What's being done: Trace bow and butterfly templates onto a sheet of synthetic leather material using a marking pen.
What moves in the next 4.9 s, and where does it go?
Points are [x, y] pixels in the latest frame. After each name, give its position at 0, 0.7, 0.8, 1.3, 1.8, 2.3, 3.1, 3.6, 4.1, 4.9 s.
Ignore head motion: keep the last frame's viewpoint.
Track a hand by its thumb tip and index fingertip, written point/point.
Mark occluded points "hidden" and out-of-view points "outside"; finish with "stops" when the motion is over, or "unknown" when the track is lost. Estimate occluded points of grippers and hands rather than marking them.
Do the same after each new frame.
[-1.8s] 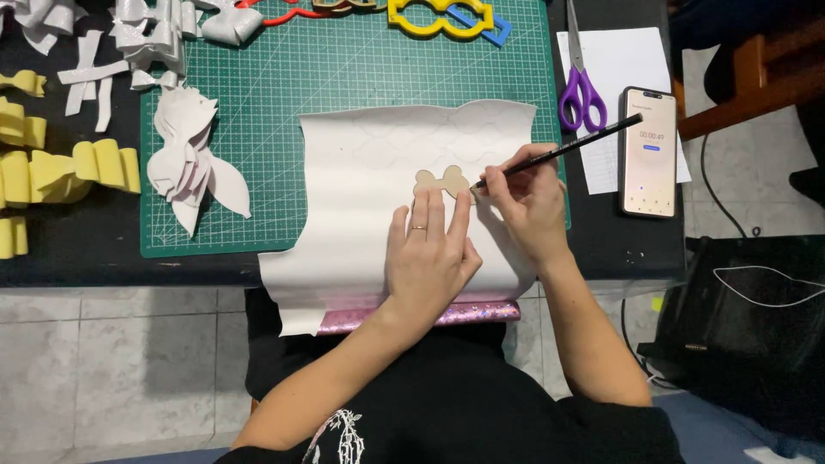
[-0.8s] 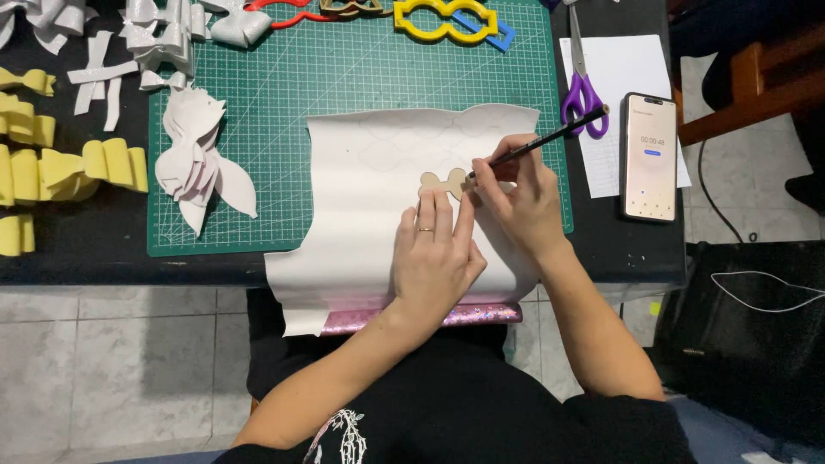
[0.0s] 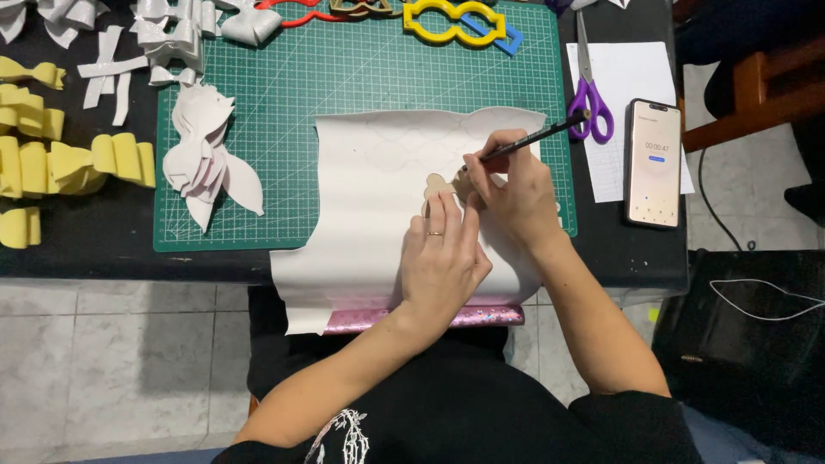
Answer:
black pencil: [523, 143] [505, 151] [505, 151] [494, 151] [495, 160] [491, 167] [486, 171] [556, 169] [518, 242] [538, 169]
tan butterfly template: [451, 189] [444, 193] [443, 193] [436, 190] [435, 193] [436, 191] [445, 190] [448, 192] [474, 188] [450, 189]
left hand: [474, 244]/[466, 209] [477, 244]/[459, 222] [477, 244]/[460, 222] [480, 248]/[459, 228] [480, 251]/[459, 237] [478, 252]/[457, 244] [479, 259]/[463, 255] [480, 248]/[462, 218] [458, 209]/[459, 210] [432, 199]/[448, 188]
right hand: [467, 156]/[490, 152] [450, 170]/[470, 165] [451, 168]/[469, 162] [435, 167]/[451, 162] [436, 178]/[451, 173] [433, 187]/[446, 181] [434, 205]/[446, 192] [472, 174]/[479, 160] [490, 207]/[485, 207] [471, 197]/[494, 182]

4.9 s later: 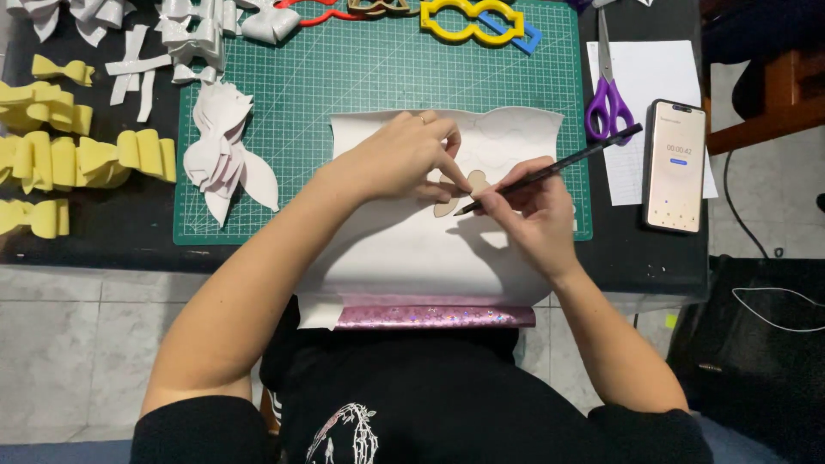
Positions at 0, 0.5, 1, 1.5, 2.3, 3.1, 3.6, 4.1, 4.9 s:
black pencil: [549, 170] [521, 185] [532, 165] [543, 168] [572, 176] [586, 170] [586, 198] [573, 230] [496, 247]
tan butterfly template: [462, 191] [460, 192] [460, 193] [460, 192] [466, 190] [466, 190] [456, 193] [403, 196] [399, 201]
left hand: [444, 200]/[460, 189] [446, 204]/[461, 188] [446, 206]/[457, 190] [443, 205]/[464, 184] [448, 198]/[460, 195] [447, 207]/[458, 190] [438, 218]/[433, 178] [374, 190]/[391, 187] [368, 211]/[376, 226]
right hand: [482, 198]/[505, 183] [455, 208]/[476, 196] [470, 194]/[493, 182] [478, 185]/[500, 174] [509, 192]/[533, 184] [524, 184]/[546, 182] [541, 192]/[559, 191] [546, 193]/[528, 191] [465, 218]/[460, 212]

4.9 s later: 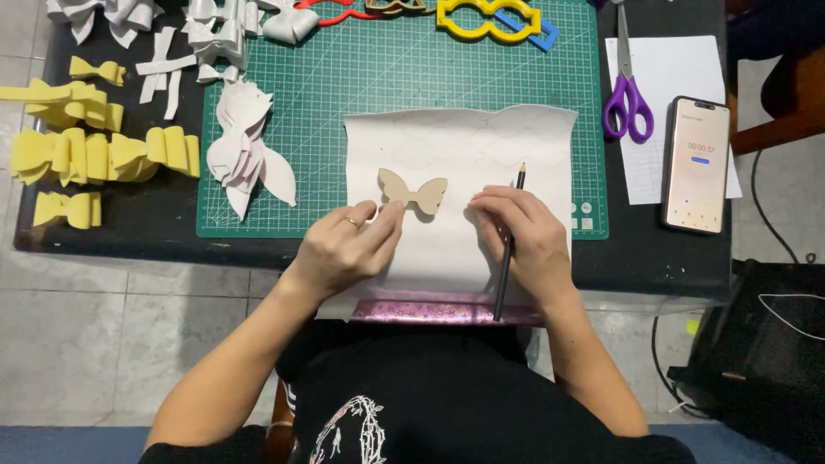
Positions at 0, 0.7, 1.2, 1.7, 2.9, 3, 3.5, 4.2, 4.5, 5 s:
black pencil: [509, 242] [505, 235] [504, 232] [492, 224] [478, 215] [479, 213] [477, 216] [481, 216] [479, 215] [588, 197]
left hand: [382, 204]/[390, 219] [381, 205]/[387, 220] [387, 201]/[393, 216] [389, 201]/[398, 213] [435, 238]/[415, 207] [428, 237]/[419, 208] [404, 212]/[403, 198] [396, 207]/[406, 196] [410, 207]/[412, 195] [414, 227]/[424, 197]
right hand: [478, 213]/[473, 207] [483, 212]/[466, 194] [485, 211]/[466, 190] [456, 208]/[455, 179] [435, 209]/[447, 180] [434, 209]/[447, 181] [433, 212]/[448, 181] [435, 212]/[452, 178] [435, 212]/[451, 179] [549, 159]/[539, 150]

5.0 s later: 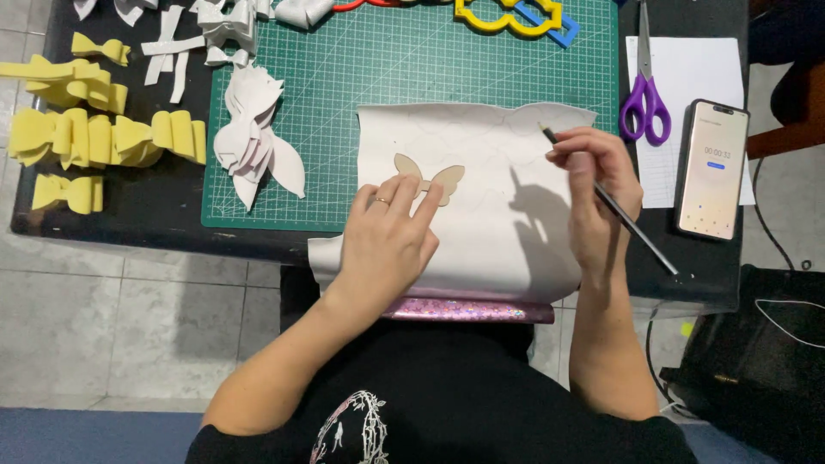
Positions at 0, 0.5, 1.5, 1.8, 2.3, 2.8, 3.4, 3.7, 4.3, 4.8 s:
black pencil: [607, 198] [545, 173] [489, 230] [503, 222] [529, 191] [534, 183] [537, 175] [541, 169] [542, 143] [538, 137]
right hand: [570, 157]/[559, 148] [482, 186]/[501, 182] [444, 206]/[455, 207] [449, 204]/[466, 207] [475, 192]/[494, 192] [482, 184]/[500, 182] [484, 176]/[503, 174] [488, 170]/[506, 169] [491, 151]/[511, 151] [488, 143]/[507, 145]

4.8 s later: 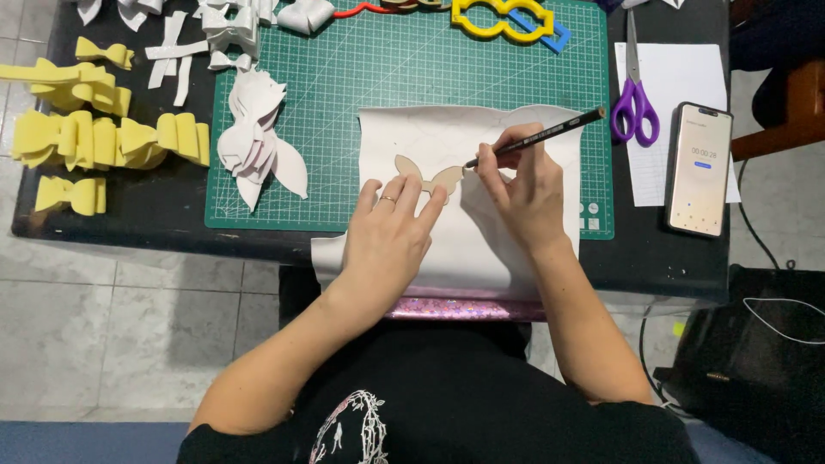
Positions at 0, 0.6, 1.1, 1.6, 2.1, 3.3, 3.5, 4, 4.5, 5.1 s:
black pencil: [534, 139] [502, 151] [469, 148] [447, 127] [452, 130] [454, 148] [454, 149] [454, 153] [453, 158] [523, 131]
tan butterfly template: [427, 184] [425, 185] [420, 183] [410, 178] [407, 172] [407, 176] [413, 176] [413, 177] [417, 177] [420, 181]
left hand: [419, 222]/[439, 192] [422, 228]/[439, 192] [426, 231]/[423, 217] [431, 234]/[426, 213] [434, 236]/[424, 223] [439, 239]/[427, 231] [439, 244]/[429, 239] [436, 241]/[426, 241] [441, 247]/[431, 252] [407, 187]/[409, 196]
right hand: [484, 145]/[503, 147] [454, 155]/[473, 156] [426, 164]/[445, 159] [410, 141]/[425, 136] [402, 139]/[417, 139] [404, 160]/[419, 155] [407, 164]/[420, 159] [414, 172]/[420, 163] [417, 178]/[418, 169] [455, 148]/[476, 144]

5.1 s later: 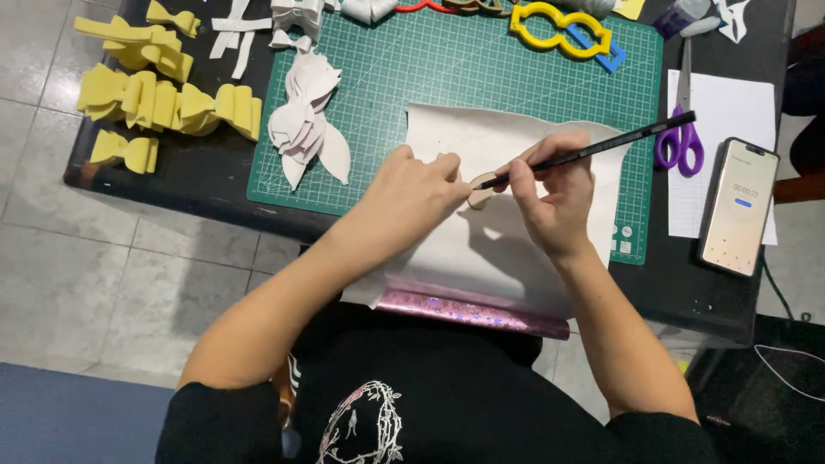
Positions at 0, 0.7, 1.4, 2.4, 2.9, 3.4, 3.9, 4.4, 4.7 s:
black pencil: [584, 152] [521, 210] [533, 201] [566, 177] [645, 236] [634, 260] [620, 279] [581, 150] [570, 126]
tan butterfly template: [469, 188] [467, 190] [467, 190] [475, 191] [468, 189] [415, 175] [430, 272] [421, 266] [428, 264]
left hand: [455, 193]/[455, 201] [431, 184]/[452, 207] [432, 179]/[439, 203] [451, 196]/[454, 201] [450, 210]/[454, 154] [404, 195]/[409, 175] [416, 280]/[420, 268] [409, 274]/[405, 269] [412, 270]/[413, 267]
right hand: [513, 160]/[534, 159] [459, 195]/[476, 199] [476, 187]/[492, 192] [505, 185]/[528, 187] [589, 204]/[610, 199] [605, 226]/[620, 213] [631, 230]/[623, 208] [548, 138]/[551, 117] [532, 110]/[544, 105]

